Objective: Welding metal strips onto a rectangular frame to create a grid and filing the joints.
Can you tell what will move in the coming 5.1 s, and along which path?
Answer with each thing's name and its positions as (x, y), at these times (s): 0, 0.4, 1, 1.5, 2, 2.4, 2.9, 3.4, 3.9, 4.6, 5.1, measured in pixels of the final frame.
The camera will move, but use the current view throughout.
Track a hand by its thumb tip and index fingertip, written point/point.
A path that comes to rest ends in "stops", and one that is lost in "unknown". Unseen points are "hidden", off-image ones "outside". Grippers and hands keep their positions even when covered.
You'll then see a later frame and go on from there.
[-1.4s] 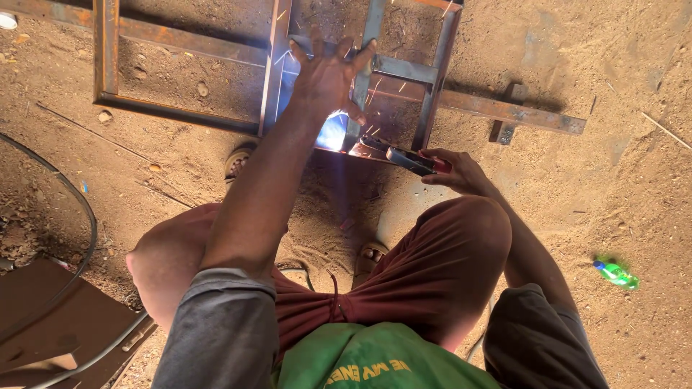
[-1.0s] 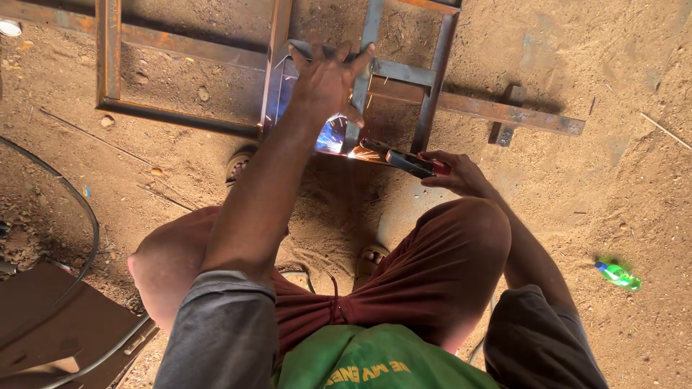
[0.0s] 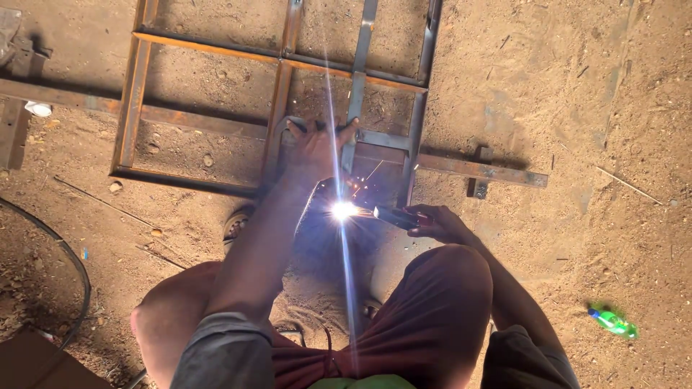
red-handled electrode holder: (398, 217) (398, 218) (495, 256) (466, 257) (438, 243) stops
left hand: (351, 186)/(358, 119) (351, 186)/(355, 120) (335, 186)/(343, 119) (346, 189)/(356, 124) (351, 188)/(356, 125) (350, 188)/(349, 125) (344, 201)/(347, 127) (344, 200)/(348, 123) (327, 188)/(319, 189) (346, 99)/(350, 82) (287, 52)/(299, 44)
right hand: (410, 236)/(407, 209) (410, 233)/(403, 212) (495, 270)/(489, 259) (455, 275)/(470, 283) (483, 259)/(482, 267) (400, 123)/(404, 128) (362, 56)/(361, 49) (379, 43)/(377, 49) (400, 194)/(398, 191) (409, 285)/(407, 280) (403, 278)/(402, 274)

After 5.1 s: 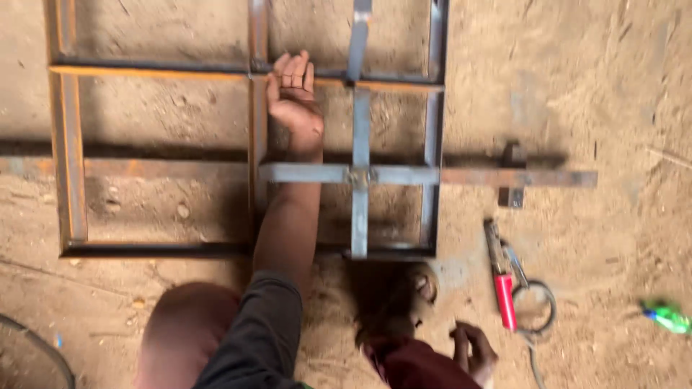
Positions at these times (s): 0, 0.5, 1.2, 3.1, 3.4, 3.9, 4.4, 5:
red-handled electrode holder: (502, 274) (502, 274) (502, 274) (502, 274) (502, 274) (517, 279) (418, 259) (337, 183)
left hand: (277, 63)/(290, 47) (289, 66)/(297, 32) (352, 110)/(354, 103) (348, 172)/(348, 176) (340, 238)/(347, 232) (316, 198)/(308, 148) (312, 194)/(300, 152) (311, 199)/(295, 153)
right hand: (460, 324)/(457, 318) (464, 330)/(462, 325) (447, 326)/(447, 321) (463, 301)/(489, 299) (479, 280)/(520, 283) (498, 278)/(517, 282) (441, 256)/(450, 242) (383, 172)/(388, 172)

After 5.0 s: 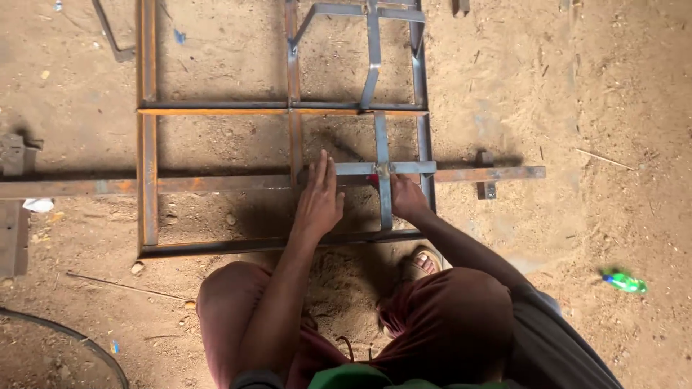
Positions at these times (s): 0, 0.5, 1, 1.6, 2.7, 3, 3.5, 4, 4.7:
red-handled electrode holder: (368, 173) (367, 150) (367, 149) (368, 151) (390, 183) (383, 180) (373, 160) (368, 158) (364, 159)
left hand: (342, 194)/(329, 159) (342, 197)/(329, 160) (340, 200)/(328, 161) (341, 199)/(327, 162) (332, 198)/(330, 157) (332, 201)/(331, 160) (326, 202)/(327, 161) stops
right hand: (390, 174)/(392, 177) (398, 174)/(402, 185) (388, 173)/(400, 166) (391, 175)/(399, 176) (381, 185)/(382, 190) (392, 171)/(373, 178) (383, 171)/(359, 181) (376, 167)/(358, 181) (373, 168)/(357, 180)

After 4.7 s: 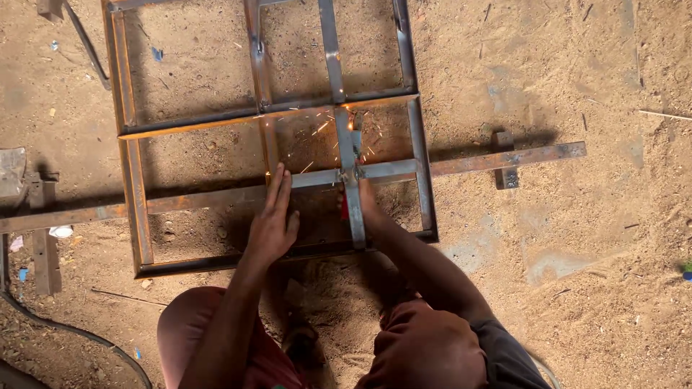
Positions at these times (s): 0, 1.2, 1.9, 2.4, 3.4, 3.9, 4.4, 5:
red-handled electrode holder: (356, 155) (379, 191) (585, 368) outside (620, 245) stops
long welding rod: (665, 115) (665, 115) (665, 115) (665, 115) (665, 115) outside (691, 148) (649, 216)
left hand: (293, 216)/(286, 171) (293, 208)/(285, 172) (302, 186)/(285, 180) (292, 182)/(282, 167) (243, 205)/(237, 192) unknown
right hand: (360, 165)/(344, 181) (382, 203)/(385, 201) (542, 371)/(584, 369) outside (606, 223)/(627, 222) (618, 149)/(616, 122) outside (646, 284)/(620, 271)

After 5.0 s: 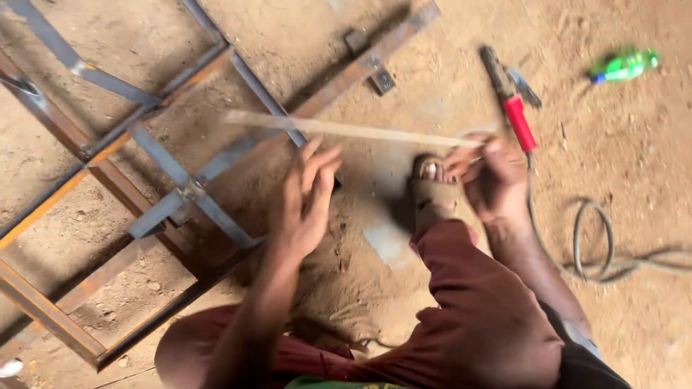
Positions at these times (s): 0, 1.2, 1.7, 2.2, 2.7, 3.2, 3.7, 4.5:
red-handled electrode holder: (511, 99) (481, 164) (495, 82) outside (233, 161) (262, 144) (233, 207) (216, 212)
long welding rod: (355, 131) (185, 245) (165, 224) (190, 230) (191, 233) (172, 249) outside outside
left hand: (330, 175)/(315, 146) (224, 208)/(209, 216) (232, 184)/(212, 185) (238, 177)/(227, 180) (219, 182)/(214, 184) (219, 191)/(210, 196) (38, 277)/(34, 273) (60, 289)/(52, 292)
right hand: (491, 145)/(467, 143) (484, 187)/(506, 188) unknown

